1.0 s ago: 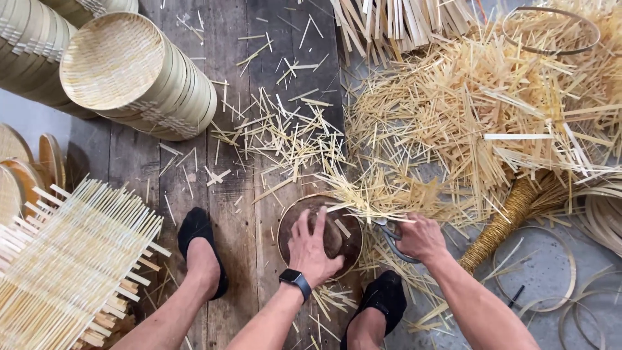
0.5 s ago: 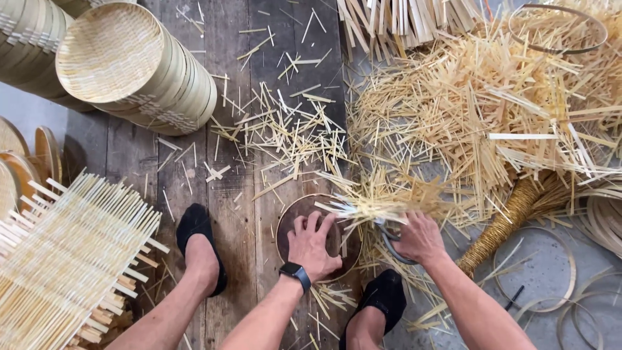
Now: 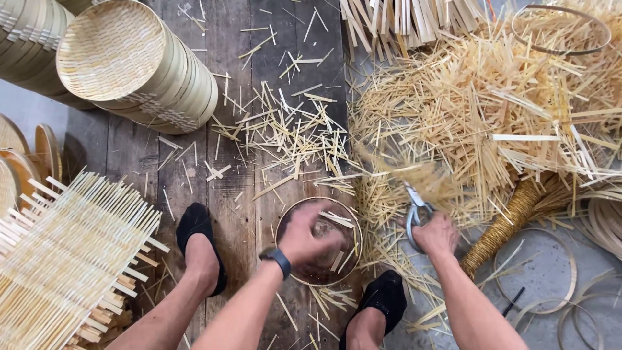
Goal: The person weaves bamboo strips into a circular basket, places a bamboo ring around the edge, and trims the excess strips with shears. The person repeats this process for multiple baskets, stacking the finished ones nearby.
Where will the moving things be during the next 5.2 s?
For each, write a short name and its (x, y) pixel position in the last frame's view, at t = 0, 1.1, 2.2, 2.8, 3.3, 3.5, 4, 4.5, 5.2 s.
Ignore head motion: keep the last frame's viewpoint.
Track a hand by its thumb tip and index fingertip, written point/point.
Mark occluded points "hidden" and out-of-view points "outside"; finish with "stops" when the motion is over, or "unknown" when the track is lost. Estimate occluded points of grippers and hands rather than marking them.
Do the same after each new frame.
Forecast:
round dark wooden mold: (320, 241) (318, 248) (333, 236) (391, 255) (367, 252) (340, 258) (336, 256) (349, 254) (364, 246)
round woven bamboo basket: hidden (319, 248) (325, 218) (297, 231) (276, 137) (124, 43) (109, 43) (109, 51) (119, 48)
flat woven bamboo mat: (70, 262) (70, 262) (70, 262) (70, 262) (70, 262) (70, 262) (70, 262) (70, 262) (62, 286)
left hand: (331, 236)/(325, 205) (282, 232)/(280, 229) (319, 245)/(312, 222) (301, 231)/(284, 215) (261, 193)/(272, 181) (153, 104)/(165, 94) (130, 91)/(142, 78) (132, 97)/(133, 83) (138, 289)/(145, 278)
right hand: (404, 224)/(429, 219) (359, 251)/(360, 252) (327, 255)/(353, 216) (422, 260)/(417, 232) (404, 259)/(391, 250) (374, 251)/(365, 237) (369, 254)/(363, 234) (376, 249)/(371, 234) (408, 234)/(404, 234)

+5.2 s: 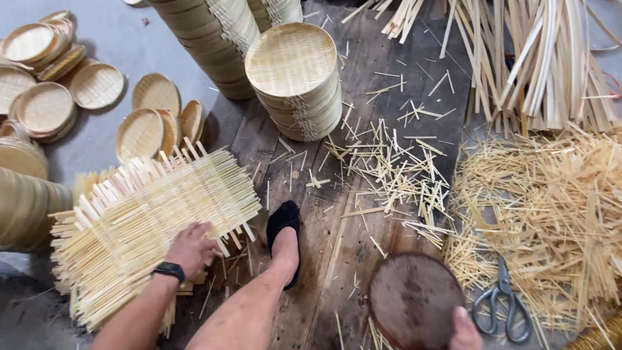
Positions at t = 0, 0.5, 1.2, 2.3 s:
flat woven bamboo mat: (165, 222) (393, 258) (408, 280) (432, 283)
left hand: (210, 251)/(217, 244) (352, 302)/(359, 313) (369, 330)/(398, 294) (477, 338)/(475, 305)
right hand: (460, 309)/(452, 307) (500, 310)/(459, 299) (456, 304)/(446, 298) outside

